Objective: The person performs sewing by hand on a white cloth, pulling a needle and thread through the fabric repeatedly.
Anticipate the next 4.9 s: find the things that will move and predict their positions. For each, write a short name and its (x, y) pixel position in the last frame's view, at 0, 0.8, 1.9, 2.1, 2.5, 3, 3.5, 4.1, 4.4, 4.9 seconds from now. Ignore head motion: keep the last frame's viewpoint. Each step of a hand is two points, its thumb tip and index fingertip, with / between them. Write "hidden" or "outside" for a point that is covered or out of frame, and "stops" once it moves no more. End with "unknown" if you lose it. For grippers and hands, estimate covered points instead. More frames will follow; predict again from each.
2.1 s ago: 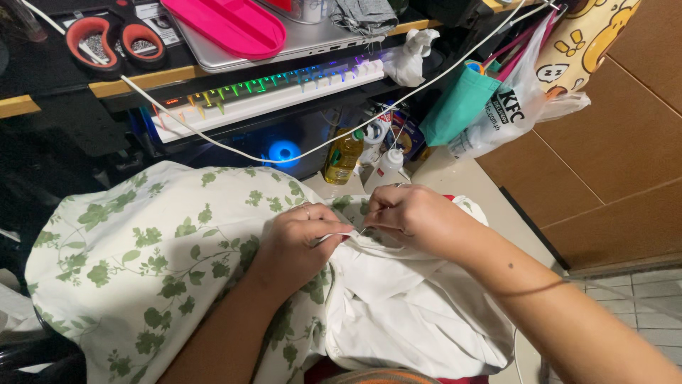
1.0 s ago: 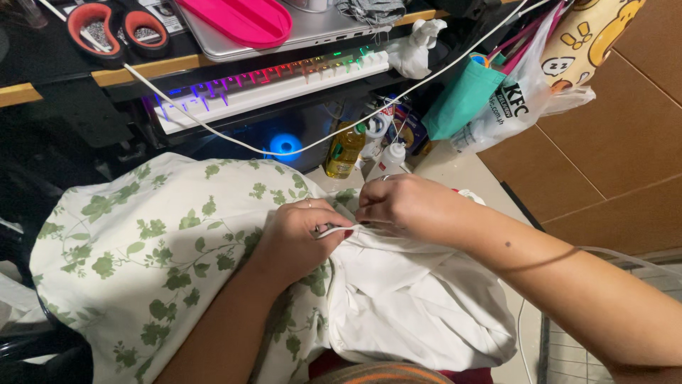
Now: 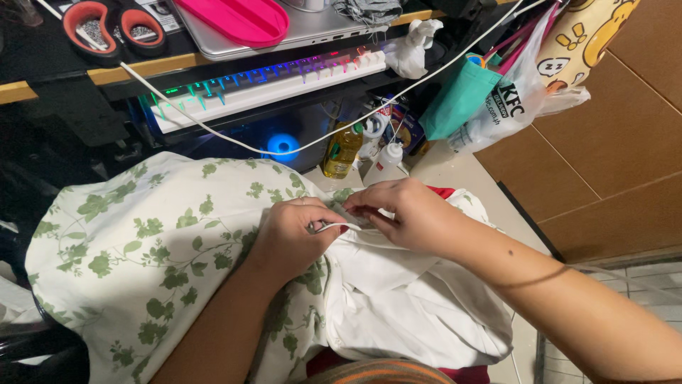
sewing needle with white thread: (350, 212) (355, 218) (354, 226) (358, 221) (386, 202) (471, 164) (497, 171) (350, 234) (347, 231) (348, 228)
right hand: (369, 219)/(349, 206) (372, 228)/(353, 213) (361, 231)/(361, 221) (366, 224)/(365, 218) (389, 203)/(389, 203) (482, 171)/(476, 166) (500, 182)/(492, 180) (363, 239)/(354, 240) stops

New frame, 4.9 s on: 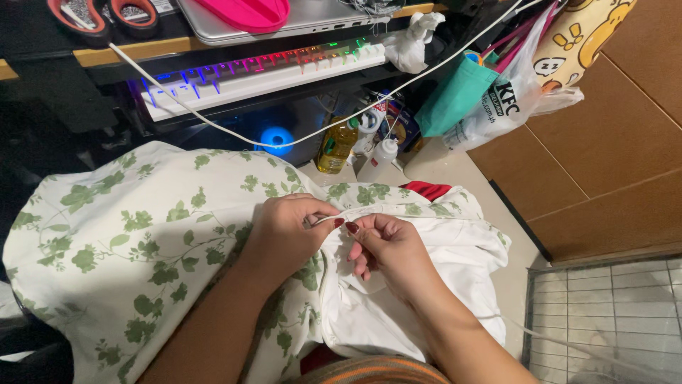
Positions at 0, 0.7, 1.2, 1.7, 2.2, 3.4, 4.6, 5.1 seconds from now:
sewing needle with white thread: (345, 222) (345, 221) (344, 220) (346, 222) (357, 207) (399, 156) (412, 152) (422, 148)
right hand: (359, 228)/(352, 234) (358, 223)/(351, 228) (358, 223)/(352, 229) (358, 225)/(350, 231) (368, 212)/(371, 203) (402, 166)/(397, 161) (420, 156)/(416, 155) (429, 148)/(423, 151)

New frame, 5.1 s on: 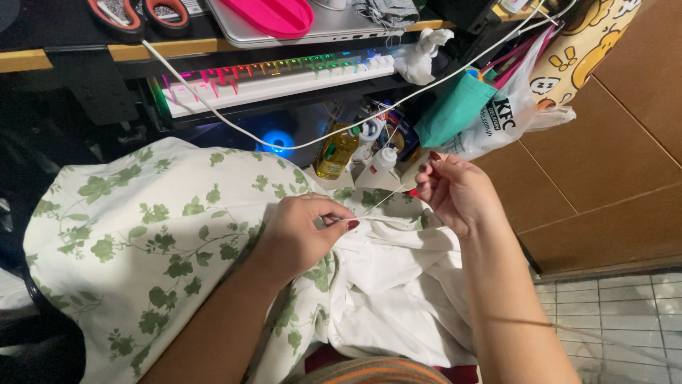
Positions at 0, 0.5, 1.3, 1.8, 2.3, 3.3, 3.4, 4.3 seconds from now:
white cloth with green floral print: (313, 277) (319, 280) (329, 287) (322, 282) (322, 281) (319, 280) stops
sewing needle with white thread: (430, 157) (374, 188) (366, 191) (369, 191) (370, 193) (373, 201) (373, 200) (404, 171)
left hand: (348, 224)/(347, 217) (350, 222)/(348, 208) (373, 225)/(366, 220) (357, 213)/(355, 213) (363, 228)/(359, 203) (349, 211)/(348, 214) (352, 210)/(348, 212) (354, 233)/(354, 213)
right hand: (437, 157)/(431, 160) (375, 190)/(375, 189) (369, 194)/(364, 198) (371, 194)/(367, 195) (374, 196)/(372, 197) (379, 205)/(380, 200) (379, 205)/(382, 200) (409, 173)/(402, 175)

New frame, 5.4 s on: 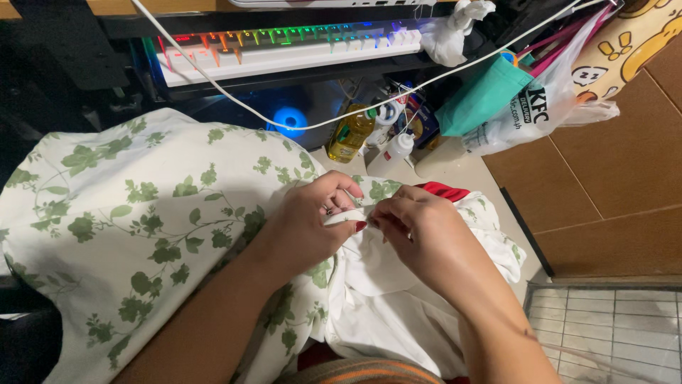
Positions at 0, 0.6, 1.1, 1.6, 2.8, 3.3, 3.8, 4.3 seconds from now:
sewing needle with white thread: (368, 219) (366, 217) (377, 209) (378, 210) (419, 163) (425, 164) (399, 176) (421, 167)
left hand: (356, 225)/(360, 201) (357, 223)/(359, 198) (359, 225)/(359, 199) (375, 221)/(373, 206) (358, 218)/(363, 233) (354, 209)/(364, 228) (336, 194)/(353, 194) (359, 211)/(353, 187)
right hand: (380, 226)/(378, 215) (380, 222)/(376, 215) (391, 213)/(388, 214) (391, 212)/(385, 213) (424, 175)/(416, 173) (433, 171)/(426, 166) (406, 188)/(403, 181) (434, 174)/(428, 169)

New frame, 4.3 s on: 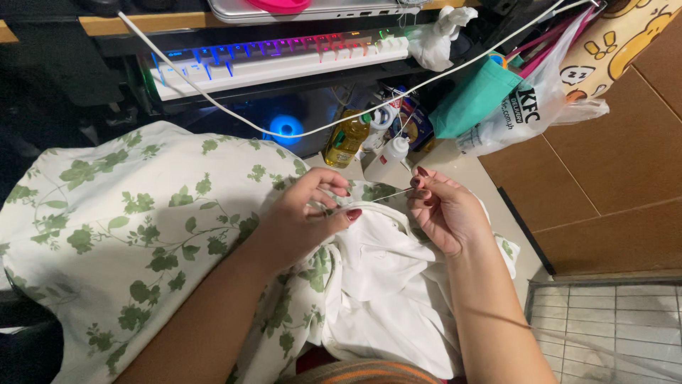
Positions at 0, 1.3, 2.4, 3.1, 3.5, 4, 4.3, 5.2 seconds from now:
white cloth with green floral print: (310, 273) (306, 276) (327, 297) (321, 301) (320, 302) stops
sewing needle with white thread: (413, 171) (413, 171) (394, 233) (386, 231) (385, 231) (381, 237) (376, 238) (370, 233)
left hand: (352, 216)/(346, 192) (352, 233)/(354, 224) (364, 246)/(378, 237) (363, 247)/(375, 240) (365, 246)/(372, 240) (365, 249)/(375, 243) (364, 243)/(362, 243) (359, 246)/(355, 243)
right hand: (427, 177)/(421, 173) (436, 173)/(429, 165) (420, 257)/(409, 233) (413, 250)/(398, 231) (414, 250)/(398, 231) (410, 258)/(389, 240) (406, 257)/(387, 238) (407, 259)/(377, 235)

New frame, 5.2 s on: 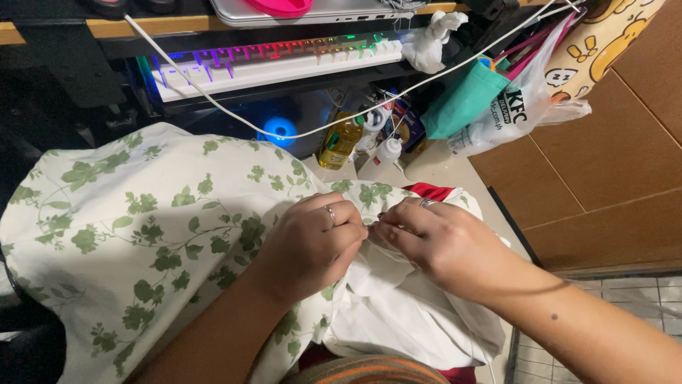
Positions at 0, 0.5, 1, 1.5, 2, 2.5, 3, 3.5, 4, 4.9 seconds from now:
white cloth with green floral print: (320, 297) (319, 290) (318, 286) (314, 278) (315, 278) (314, 274) (310, 274) (309, 272) (310, 270) (308, 278)
sewing needle with white thread: (371, 227) (366, 220) (364, 223) (374, 222) (370, 229) (379, 210) (398, 196) (476, 170) (486, 186) (358, 236)
left hand: (360, 240)/(357, 237) (357, 231)/(356, 229) (358, 229)/(357, 221) (361, 233)/(366, 228) (359, 233)/(364, 226) (360, 226)/(364, 220) (356, 225)/(360, 220) (354, 224)/(356, 219) (352, 225)/(355, 219) (349, 236)/(352, 231)
right hand: (407, 252)/(377, 228) (393, 262)/(374, 214) (392, 244)/(373, 217) (392, 233)/(379, 217) (385, 237)/(377, 225) (388, 218)/(386, 213) (404, 200)/(403, 196) (488, 179)/(482, 183) (493, 192)/(487, 194) (367, 240)/(363, 254)

